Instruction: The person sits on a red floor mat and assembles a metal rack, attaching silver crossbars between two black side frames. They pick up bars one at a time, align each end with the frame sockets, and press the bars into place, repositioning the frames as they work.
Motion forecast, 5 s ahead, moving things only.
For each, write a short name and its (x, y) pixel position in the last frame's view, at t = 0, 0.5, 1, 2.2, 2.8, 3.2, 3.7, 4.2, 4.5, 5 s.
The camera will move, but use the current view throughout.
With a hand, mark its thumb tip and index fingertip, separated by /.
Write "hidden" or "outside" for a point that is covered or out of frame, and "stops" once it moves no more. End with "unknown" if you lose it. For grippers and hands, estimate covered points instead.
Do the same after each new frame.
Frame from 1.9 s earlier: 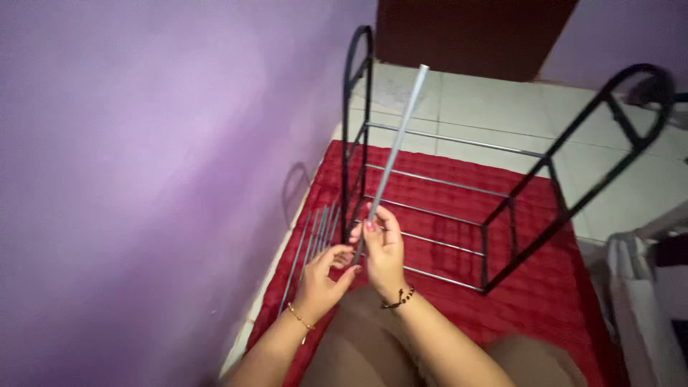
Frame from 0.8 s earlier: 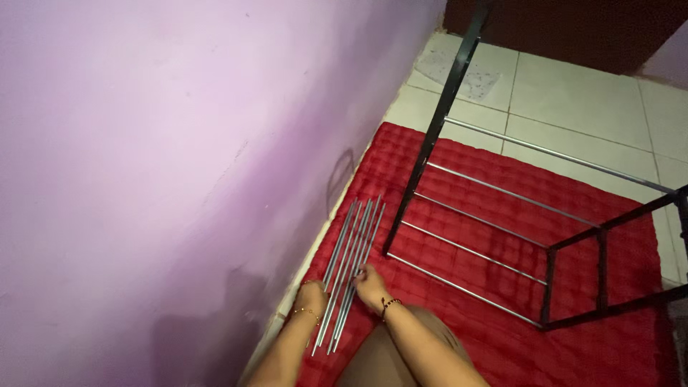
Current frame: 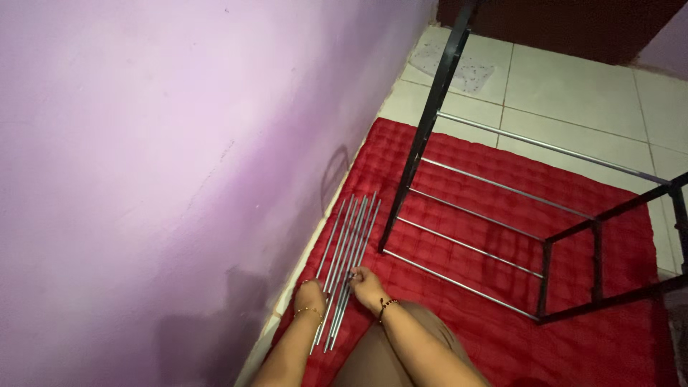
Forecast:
silver metal crossbar: (507, 188) (507, 188) (507, 188) (499, 191) (504, 193) (498, 194) (494, 191) (494, 191) (494, 191) (484, 190)
black arched side frame: (425, 131) (425, 131) (425, 131) (401, 135) (400, 133) (398, 133) (422, 136) stops
left hand: (324, 294)/(319, 288) (358, 252)/(375, 255) (435, 245)/(434, 245) (417, 151)/(411, 154) (416, 150)/(410, 154) (418, 152)/(408, 152) (479, 193)/(475, 173) (570, 249)/(583, 231) (567, 227)/(576, 209) (560, 221)/(559, 217)
right hand: (350, 279)/(348, 270) (362, 257)/(369, 238) (432, 263)/(430, 261) (420, 161)/(418, 158) (418, 161)/(421, 154) (418, 171)/(422, 154) (491, 226)/(499, 207) (679, 315)/outside (588, 249)/(598, 239) (564, 224)/(560, 224)

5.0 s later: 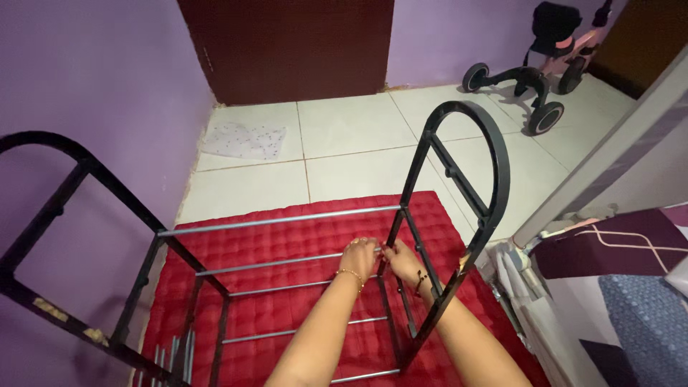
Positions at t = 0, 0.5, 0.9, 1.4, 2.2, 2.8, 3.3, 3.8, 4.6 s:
silver metal crossbar: (290, 261) (288, 258) (273, 270) (300, 285) outside outside outside outside outside
silver metal crossbar: (279, 220) (279, 220) (303, 197) (294, 219) stops
black arched side frame: (433, 239) (433, 237) (453, 234) (440, 241) stops
left hand: (375, 250)/(373, 245) (369, 252)/(373, 251) (360, 252)/(358, 257) (393, 294)/(388, 294) outside outside outside outside outside
right hand: (383, 247)/(382, 247) (382, 244)/(383, 246) (393, 242)/(392, 244) (410, 257)/(411, 253) outside outside outside outside outside

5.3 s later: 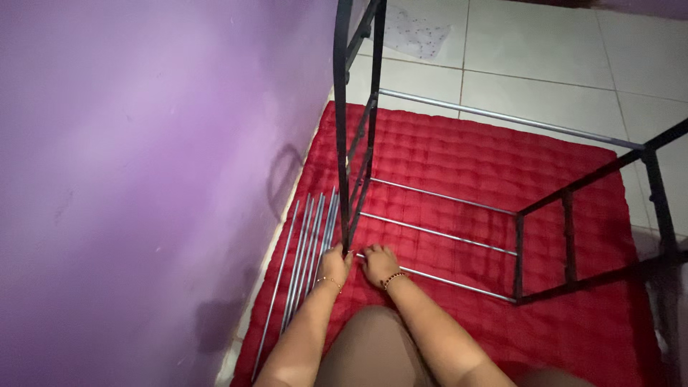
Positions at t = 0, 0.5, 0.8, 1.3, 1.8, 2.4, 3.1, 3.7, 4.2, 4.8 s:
silver metal crossbar: (432, 277) (439, 279) (450, 287) (473, 295) (478, 282) (484, 279) (489, 275) (488, 277) (488, 277) (459, 267)
silver metal crossbar: (437, 233) (441, 235) (443, 251) (455, 290) (455, 293) (459, 293) (462, 293) (470, 307) stops
silver metal crossbar: (443, 197) (442, 201) (440, 229) (446, 297) (442, 308) (445, 310) (452, 315) stops
silver metal crossbar: (510, 119) (514, 90) (494, 99) (476, 179) (455, 190) (453, 184) stops
black arched side frame: (358, 116) (369, 97) (373, 91) (379, 142) (370, 165) (372, 171) stops
black arched side frame: (640, 202) (648, 170) (625, 133) (593, 220) (568, 227) (569, 222) (572, 215) (581, 225) (581, 225) (562, 214)
left hand: (350, 253)/(343, 247) (347, 248)/(340, 243) (344, 245)/(339, 236) (344, 236)/(339, 232) (349, 234)/(347, 233) (353, 245)/(358, 228) (351, 247)/(359, 232) (346, 236)/(336, 211) (433, 216)/(450, 211) (594, 306)/(584, 285)
right hand: (363, 263)/(364, 251) (369, 263)/(358, 251) (368, 268)/(357, 254) (370, 270)/(358, 254) (376, 266)/(362, 249) (357, 255)/(359, 241) (355, 260)/(356, 225) (385, 249)/(397, 237) (456, 299)/(451, 251) (613, 284)/(599, 276)

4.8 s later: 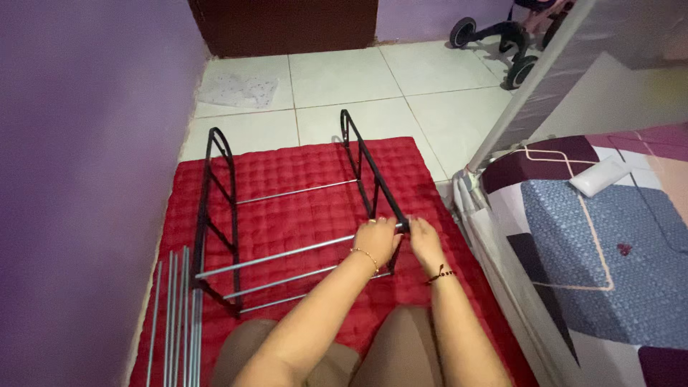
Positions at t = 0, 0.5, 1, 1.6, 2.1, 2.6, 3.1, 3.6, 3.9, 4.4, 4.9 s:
silver metal crossbar: (300, 250) (292, 251) (286, 251) (291, 248) (293, 250) (291, 250) (293, 246) (296, 247) (310, 248) (336, 230) (198, 256)
left hand: (399, 236)/(390, 226) (386, 229)/(383, 230) (386, 232)/(382, 240) (389, 236)/(382, 238) (390, 233)/(388, 232) (394, 235)/(387, 238) (393, 227)/(387, 237) (398, 228)/(391, 231) (416, 235)/(409, 234) (417, 291)/(402, 287) (196, 305)/(170, 288)
right hand: (412, 218)/(408, 217) (395, 210)/(392, 212) (390, 215)/(383, 218) (395, 218)/(390, 221) (398, 219)/(391, 219) (398, 219)/(391, 221) (397, 214)/(389, 219) (396, 219)/(385, 219) (400, 224)/(398, 215) (372, 238)/(354, 246) (217, 273)/(207, 279)

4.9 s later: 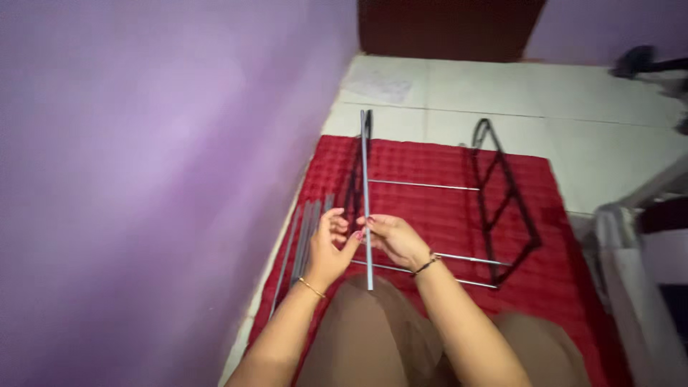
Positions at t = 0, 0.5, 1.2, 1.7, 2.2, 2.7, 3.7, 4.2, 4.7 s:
silver metal crossbar: (367, 201) (308, 233) (325, 262) (321, 256) hidden hidden hidden hidden hidden
silver metal crossbar: (432, 255) (432, 255) (432, 255) (432, 255) (437, 245) (438, 244) (439, 246) (443, 237) (442, 250)
left hand: (360, 236)/(348, 216) (305, 261)/(304, 248) (330, 275)/(332, 280) (333, 275)/(329, 267) (357, 241)/(347, 229) (355, 238)/(350, 238) (350, 239)/(346, 240) (344, 239)/(338, 238) (346, 241)/(336, 227)
right hand: (371, 221)/(361, 223) (312, 252)/(307, 249) (337, 264)/(332, 251) (377, 242)/(373, 234) (357, 247)/(359, 239) (357, 244)/(360, 243) (353, 243)/(355, 240) (359, 244)/(369, 233) (375, 254)/(377, 248)

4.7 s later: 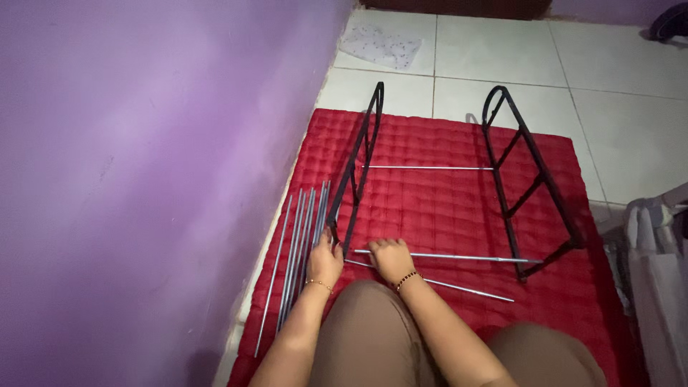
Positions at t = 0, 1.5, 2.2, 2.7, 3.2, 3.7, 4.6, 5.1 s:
silver metal crossbar: (447, 257) (412, 260) (414, 235) (406, 247) (404, 244) (415, 229) (416, 229) (465, 221)
silver metal crossbar: (429, 281) (413, 282) stops
black arched side frame: (520, 178) (508, 187) (511, 192) (512, 190) (510, 191) (514, 192) (521, 196) (514, 195)
left hand: (339, 242)/(327, 226) (510, 266)/(508, 259) (507, 267)/(504, 268) (500, 268)/(495, 267) (498, 272)/(495, 270) (504, 265)/(500, 265) (502, 263)/(494, 263) (514, 289)/(499, 281)
right hand: (371, 255)/(374, 247) (533, 245)/(521, 250) (537, 244)/(530, 255) (541, 247)/(534, 255) (539, 246)/(533, 255) (547, 246)/(540, 254) (563, 253)/(555, 260) (538, 252)/(542, 255)

